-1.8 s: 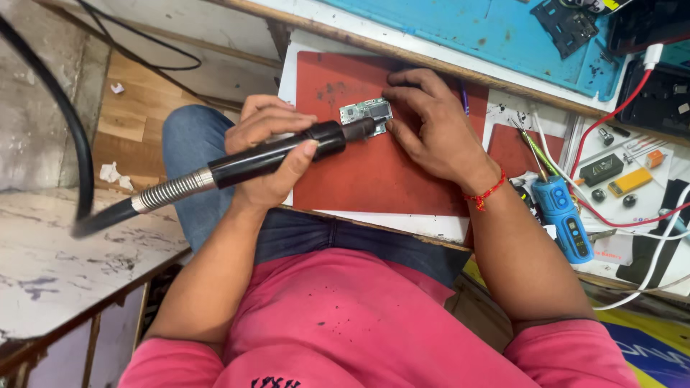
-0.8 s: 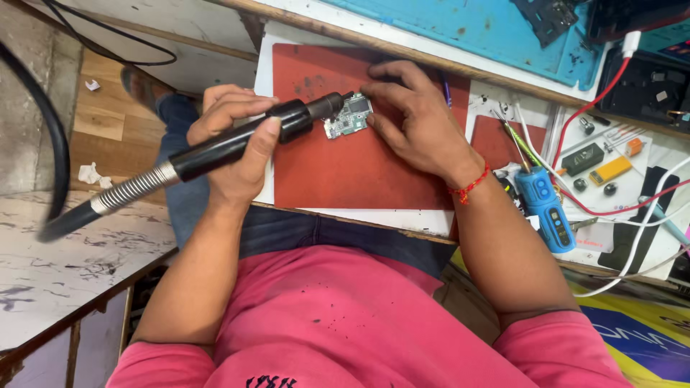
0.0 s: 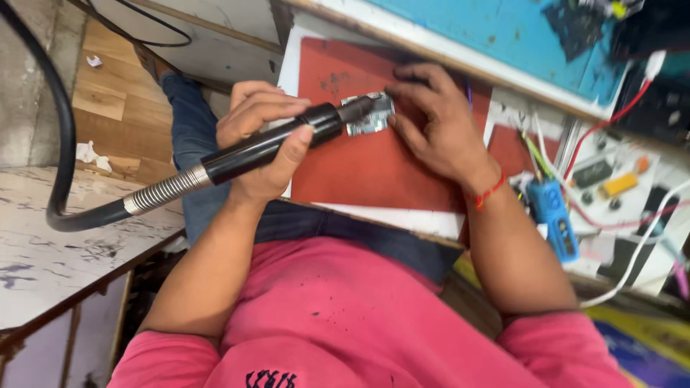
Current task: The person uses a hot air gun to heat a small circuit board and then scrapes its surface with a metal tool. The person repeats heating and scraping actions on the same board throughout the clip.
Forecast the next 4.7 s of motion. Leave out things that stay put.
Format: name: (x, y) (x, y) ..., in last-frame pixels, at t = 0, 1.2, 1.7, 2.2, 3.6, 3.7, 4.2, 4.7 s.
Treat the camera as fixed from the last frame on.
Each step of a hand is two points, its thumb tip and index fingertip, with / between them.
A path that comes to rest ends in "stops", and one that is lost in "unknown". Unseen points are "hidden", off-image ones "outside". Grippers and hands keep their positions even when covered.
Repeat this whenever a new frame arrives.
black hot air gun: (265, 148) (262, 153) (266, 160) (270, 164) (269, 154) (267, 149) (281, 152) (263, 146)
left hand: (314, 134)/(302, 114) (310, 137)/(304, 122) (319, 139)/(310, 122) (316, 151)/(309, 134) (320, 144)/(309, 122) (316, 132)/(305, 115) (332, 147)/(322, 115) (306, 125)/(298, 109)

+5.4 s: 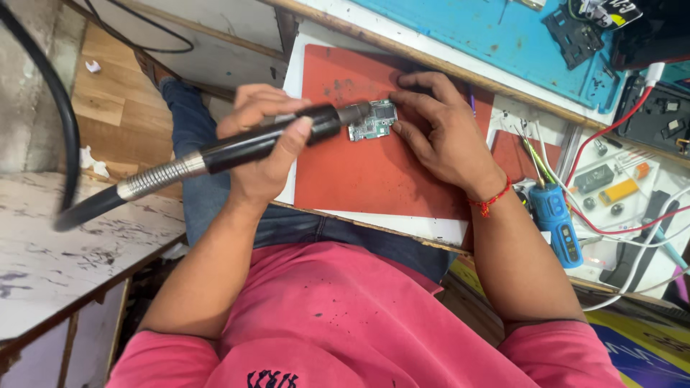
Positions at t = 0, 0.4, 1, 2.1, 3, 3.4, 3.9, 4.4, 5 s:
black hot air gun: (265, 140) (267, 145) (271, 150) (273, 155) (267, 148) (278, 163) (267, 154) stops
left hand: (308, 122)/(300, 108) (313, 128)/(301, 111) (315, 136)/(306, 116) (317, 139)/(307, 122) (309, 130)/(297, 116) (325, 155)/(317, 132) (308, 138)/(302, 121) (315, 142)/(308, 125) (311, 138)/(304, 122)

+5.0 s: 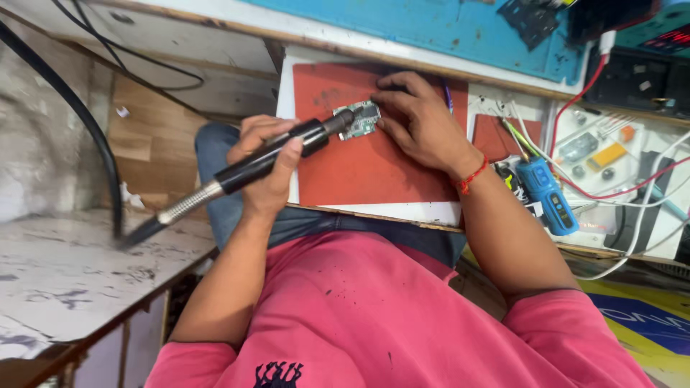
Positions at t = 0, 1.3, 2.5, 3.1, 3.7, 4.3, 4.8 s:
black hot air gun: (267, 158) (291, 162) (280, 167) (280, 172) (280, 166) (277, 166) (269, 167)
left hand: (300, 143)/(293, 129) (328, 150)/(312, 130) (317, 152)/(301, 135) (319, 159)/(309, 140) (316, 153)/(303, 136) (316, 151)/(303, 134) (304, 153)/(295, 143)

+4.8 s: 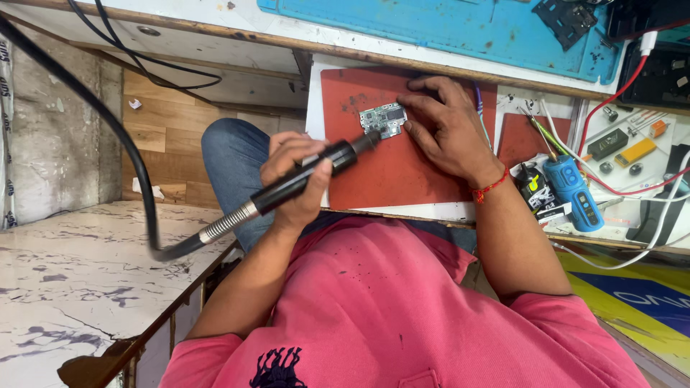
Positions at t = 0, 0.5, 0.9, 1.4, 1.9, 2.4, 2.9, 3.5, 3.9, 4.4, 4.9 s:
black hot air gun: (300, 179) (306, 169) (313, 165) (310, 155) (314, 156) (318, 158) (319, 159) (310, 153) (319, 161) (326, 155) (311, 149)
small green circuit board: (382, 121) (394, 115) (395, 113) (397, 120) (393, 119) (393, 121) (392, 114) (391, 122) stops
left hand: (333, 165)/(324, 154) (344, 153)/(336, 139) (350, 152)/(340, 135) (344, 138)/(333, 124) (352, 146)/(341, 128) (356, 148)/(344, 128) (358, 158)/(348, 132) (344, 135)/(334, 118) (358, 153)/(348, 133) (363, 146)/(351, 126) (345, 133)/(334, 121)

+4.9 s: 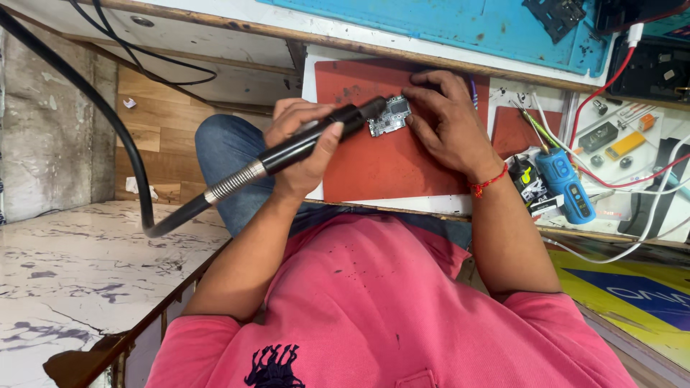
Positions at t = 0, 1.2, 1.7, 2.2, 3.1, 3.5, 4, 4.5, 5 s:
black hot air gun: (307, 141) (296, 171) (256, 168) (269, 160) (286, 161) (305, 167) (304, 112) outside outside
small green circuit board: (388, 115) (387, 113) (387, 117) (387, 117) (384, 119) (375, 120) (375, 120) (372, 133) (385, 114)
purple and blue toothbrush: (474, 98) (474, 98) (474, 98) (474, 98) (474, 98) (474, 98) (474, 98) (474, 98) (497, 92)
left hand: (341, 124)/(330, 113) (333, 160)/(319, 140) (290, 150)/(284, 134) (307, 144)/(296, 128) (327, 149)/(312, 133) (352, 153)/(335, 134) (242, 122)/(254, 122) outside (319, 41)/(309, 38)
right hand: (411, 119)/(407, 90) (411, 117)/(409, 90) (412, 119)/(406, 92) (410, 120)/(405, 93) (407, 125)/(405, 98) (380, 158)/(392, 106) (395, 128)/(445, 92) (387, 138)/(392, 132) (474, 105)/(485, 95)

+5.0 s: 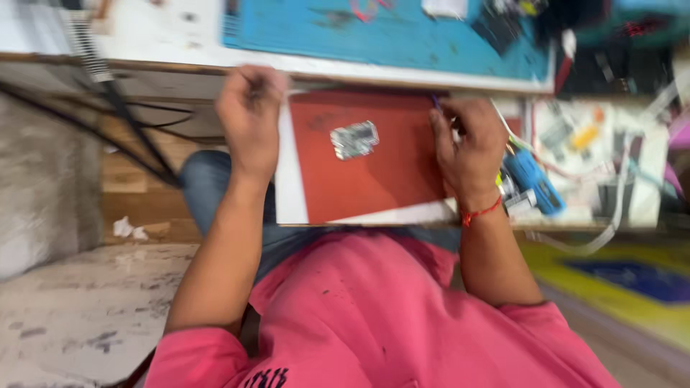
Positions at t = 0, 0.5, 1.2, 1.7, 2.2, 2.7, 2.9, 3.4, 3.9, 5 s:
purple and blue toothbrush: (442, 114) (426, 138) (366, 148) (375, 132) (378, 132) (369, 144) (371, 130) (371, 132) (370, 152) (379, 149)
left hand: (286, 84)/(278, 81) (369, 158)/(356, 131) (363, 161)/(345, 126) (362, 160)/(344, 122) (357, 161)/(344, 129) (357, 159)/(338, 124) (356, 162)/(339, 124) (355, 163)/(340, 125) (356, 163)/(339, 128) (357, 166)/(343, 137)
right hand: (434, 122)/(442, 113) (429, 159)/(433, 145) (396, 179)/(375, 143) (405, 175)/(379, 142) (401, 170)/(378, 139) (399, 171)/(374, 138) (397, 172)/(376, 141) (403, 171)/(379, 140) (403, 178)/(378, 145) (403, 177)/(378, 148)

